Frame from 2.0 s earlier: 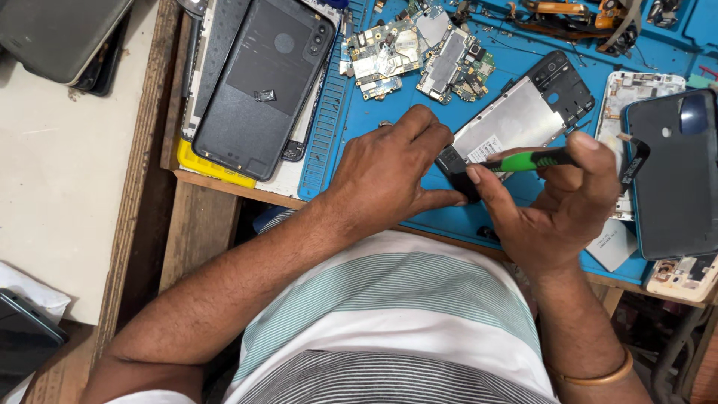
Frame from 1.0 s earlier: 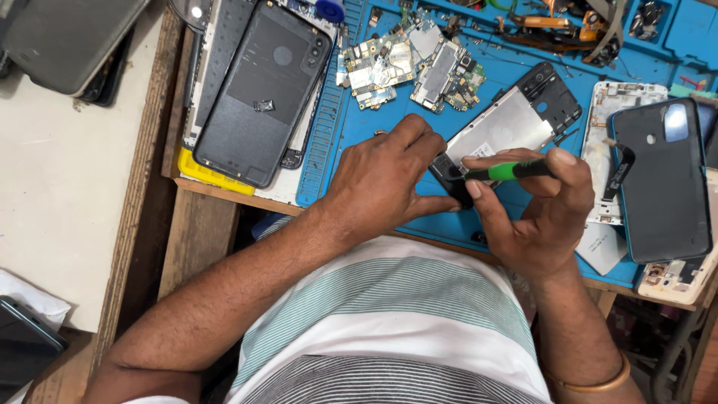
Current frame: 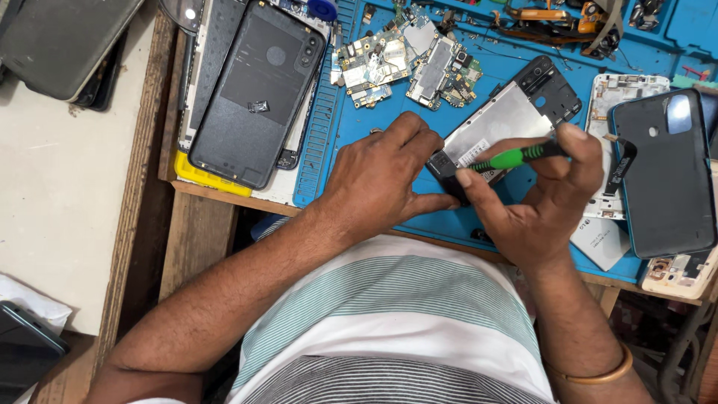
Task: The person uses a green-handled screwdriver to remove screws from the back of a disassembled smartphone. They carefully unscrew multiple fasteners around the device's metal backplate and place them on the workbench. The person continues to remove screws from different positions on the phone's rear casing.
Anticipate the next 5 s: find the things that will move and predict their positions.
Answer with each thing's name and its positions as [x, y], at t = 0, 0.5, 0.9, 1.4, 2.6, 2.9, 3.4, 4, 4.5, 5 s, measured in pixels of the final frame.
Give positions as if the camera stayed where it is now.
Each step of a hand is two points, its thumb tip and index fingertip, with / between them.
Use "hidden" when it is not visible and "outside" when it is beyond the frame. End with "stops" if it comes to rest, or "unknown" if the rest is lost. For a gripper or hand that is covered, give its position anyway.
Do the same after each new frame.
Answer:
green-handled screwdriver: [513, 158] [517, 152] [537, 148] [588, 127] [556, 140] [540, 142] [536, 145] [506, 161] [502, 153] [500, 165]
opened black smartphone with silver metal backplate: [504, 127] [505, 124] [505, 128] [509, 132] [521, 121] [521, 123] [518, 123] [517, 124] [512, 120] [519, 122]
left hand: [453, 211]/[433, 149] [451, 210]/[432, 149] [453, 211]/[435, 149] [454, 209]/[441, 147] [453, 183]/[447, 137] [452, 186]/[445, 139] [448, 187]/[442, 142] [445, 189]/[441, 142] [448, 210]/[437, 137] [460, 202]/[463, 153]
right hand: [463, 171]/[559, 125] [465, 170]/[562, 123] [503, 172]/[607, 126] [545, 154]/[657, 91] [507, 155]/[630, 98] [492, 159]/[609, 114] [490, 158]/[605, 116] [469, 170]/[542, 142] [470, 170]/[535, 133] [469, 175]/[531, 147]

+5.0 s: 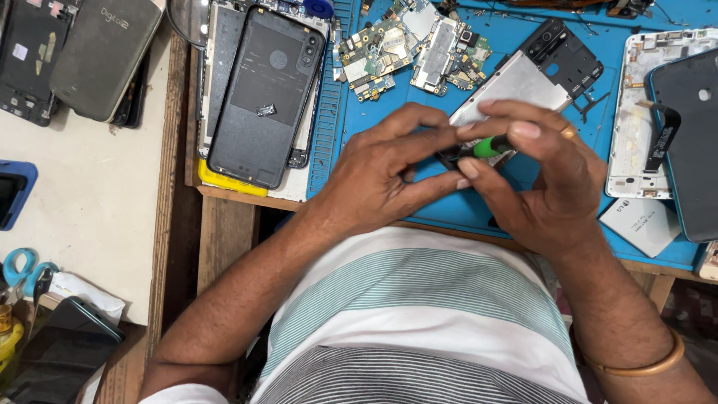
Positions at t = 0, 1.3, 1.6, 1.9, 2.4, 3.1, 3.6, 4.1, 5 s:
green-handled screwdriver: [488, 147] [489, 156] [489, 152] [490, 146] [491, 145] [493, 141] [493, 143] [547, 109] [475, 173]
opened black smartphone with silver metal backplate: [518, 99] [521, 102] [517, 101] [514, 97] [517, 97] [516, 93] [516, 97] [511, 102] [432, 187]
left hand: [461, 189]/[463, 138] [484, 179]/[482, 145] [484, 180]/[472, 153] [477, 174]/[468, 151] [486, 179]/[485, 138] [485, 174]/[464, 143] [487, 172]/[463, 139] [415, 93]/[410, 72] [415, 250]/[398, 173]
right hand: [463, 161]/[510, 125] [516, 193]/[509, 136] [509, 185]/[507, 126] [507, 182]/[511, 121] [508, 183]/[517, 112] [503, 182]/[517, 112] [502, 180]/[526, 113] [510, 131]/[613, 80] [458, 199]/[517, 120]

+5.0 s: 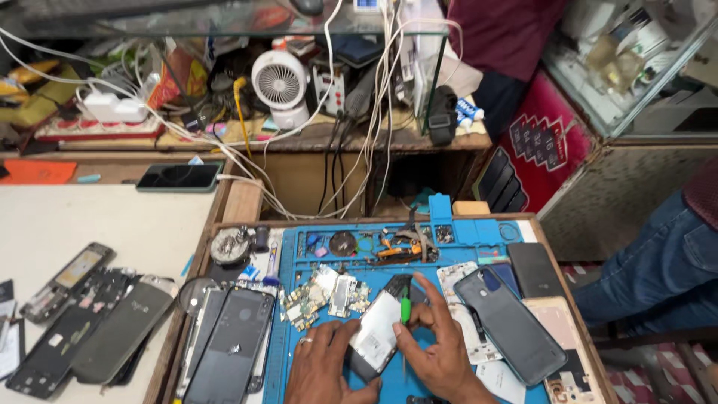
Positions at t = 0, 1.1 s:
green-handled screwdriver: [405, 309] [438, 353]
opened black smartphone with silver metal backplate: [381, 328] [389, 315]
left hand: [375, 385]/[356, 318] [374, 335]/[361, 287]
right hand: [398, 329]/[421, 274] [443, 345]/[445, 309]

